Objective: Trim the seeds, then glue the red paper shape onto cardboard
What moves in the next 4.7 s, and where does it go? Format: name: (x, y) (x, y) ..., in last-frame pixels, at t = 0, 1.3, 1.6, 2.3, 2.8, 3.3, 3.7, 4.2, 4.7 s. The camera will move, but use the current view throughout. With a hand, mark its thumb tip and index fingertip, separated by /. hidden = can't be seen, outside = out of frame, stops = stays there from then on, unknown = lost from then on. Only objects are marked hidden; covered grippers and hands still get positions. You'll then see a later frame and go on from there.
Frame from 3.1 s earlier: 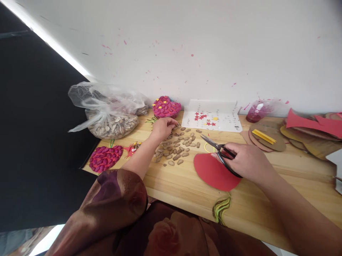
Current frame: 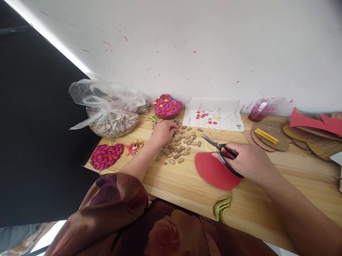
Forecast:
black-handled scissors: (220, 147) (221, 148) (229, 147) (219, 157) (207, 174) (215, 153) (209, 158) stops
small brown seed shell: hidden hidden (202, 140) (208, 149) (201, 150) (195, 151) (192, 157) stops
left hand: (175, 129)/(178, 130) (176, 131)/(177, 132) (199, 140)/(198, 140) (205, 160)/(216, 158) (215, 157)/(211, 156) (196, 155)/(194, 152) (191, 160)/(192, 154) (193, 160)/(192, 157) (191, 161)/(191, 157)
right hand: (215, 154)/(229, 159) (214, 155)/(229, 160) (215, 153)/(218, 161) (221, 165)/(227, 169) (217, 166)/(217, 168) (219, 158)/(226, 161) (215, 162)/(218, 160) (212, 163)/(219, 162) (211, 165)/(218, 163)

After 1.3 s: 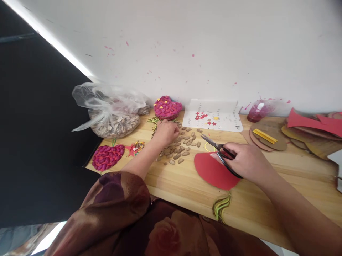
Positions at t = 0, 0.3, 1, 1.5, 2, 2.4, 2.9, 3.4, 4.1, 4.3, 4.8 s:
black-handled scissors: (220, 148) (227, 146) (217, 157) (206, 174) (214, 153) (208, 158) (207, 158) (207, 159) (207, 159) (206, 167) (211, 188)
small brown seed shell: hidden (200, 140) (205, 149) (199, 149) (193, 150) (191, 156) (191, 157) (190, 158) (183, 155) (176, 158) hidden
left hand: (176, 132)/(177, 133) (198, 140)/(197, 141) (204, 160)/(214, 158) (213, 157)/(210, 156) (195, 155)/(193, 152) (190, 160)/(191, 154) (192, 160)/(191, 157) (190, 161)/(190, 157) (183, 161)/(182, 157) (177, 159)/(176, 156) (170, 174)/(178, 167)
right hand: (213, 155)/(228, 159) (213, 153)/(216, 160) (220, 164)/(225, 169) (216, 166)/(215, 167) (217, 158)/(224, 161) (214, 162)/(217, 160) (211, 163)/(218, 161) (210, 164)/(217, 163) (216, 162)/(219, 164) (209, 171)/(218, 172) (210, 203)/(231, 197)

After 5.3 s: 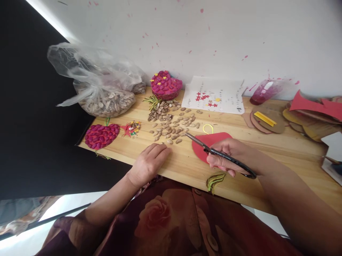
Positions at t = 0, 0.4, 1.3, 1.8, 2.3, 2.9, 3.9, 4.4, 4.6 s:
black-handled scissors: (209, 150) (208, 145) (212, 141) (213, 139) (223, 130) (234, 120) (235, 120) (242, 117) (247, 115)
left hand: (165, 156)/(171, 151) (163, 162)/(169, 153) (178, 154)/(182, 151) (164, 173)/(165, 156) (139, 126)/(139, 127) (168, 118)/(170, 119) (160, 112)/(160, 114) (154, 114)/(156, 116) (170, 114)/(172, 116)
right hand: (205, 165)/(215, 168) (203, 159)/(217, 161) (203, 153)/(217, 156) (205, 153)/(220, 153) unknown

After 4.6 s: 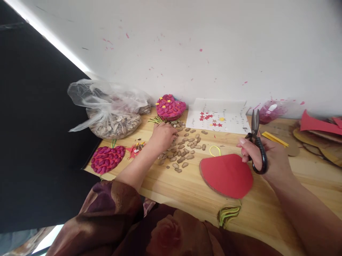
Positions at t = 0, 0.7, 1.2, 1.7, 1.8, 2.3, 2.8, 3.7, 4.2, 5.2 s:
black-handled scissors: (255, 139) (251, 141) (254, 138) (250, 141) (249, 141) (251, 140) (249, 140) stops
right hand: (237, 140)/(244, 149) (234, 142)/(241, 153) (237, 140)/(241, 149) (234, 143)/(239, 151) (234, 143)/(240, 153) (233, 143)/(240, 150) (232, 143)/(240, 151) (232, 144)/(237, 152) stops

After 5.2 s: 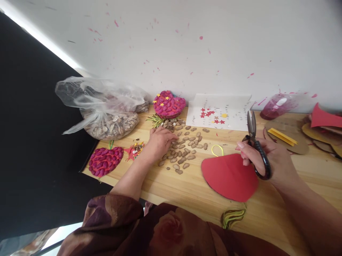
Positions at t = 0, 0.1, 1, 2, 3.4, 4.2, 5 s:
left hand: (172, 138)/(177, 140) (174, 138)/(177, 139) (172, 135)/(174, 135) (175, 139)/(178, 140) (163, 142)/(167, 141) (152, 136)/(156, 135) (152, 145)/(154, 140)

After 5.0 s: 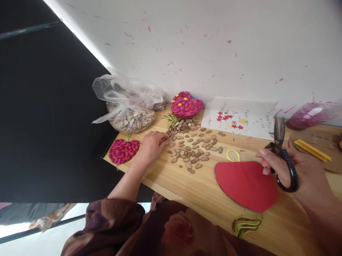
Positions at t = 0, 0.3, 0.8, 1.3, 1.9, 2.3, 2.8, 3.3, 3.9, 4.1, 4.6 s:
black-handled scissors: (279, 149) (277, 149) (277, 149) (273, 152) (205, 162) (194, 167) (187, 172) (187, 183) (190, 188) stops
small brown seed shell: hidden hidden (171, 140) (176, 148) (180, 173) (175, 179) (170, 180) (163, 177) (165, 180) stops
left hand: (167, 142)/(169, 138) (166, 143)/(168, 140) (169, 143)/(171, 141) (174, 151)/(174, 146) (179, 176)/(178, 163) (174, 187)/(171, 175) (170, 185)/(168, 177) (163, 184)/(160, 177) (166, 187)/(161, 178) (167, 188)/(161, 178) (165, 189)/(159, 176)
right hand: (258, 152)/(264, 159) (257, 153)/(262, 159) (256, 152)/(263, 160) (250, 157)/(260, 158) (190, 181)/(195, 177) (177, 179)/(182, 176) (168, 182)/(175, 180) (182, 193)/(195, 198) (189, 198)/(202, 201) (188, 199)/(204, 206) (190, 199)/(203, 202)

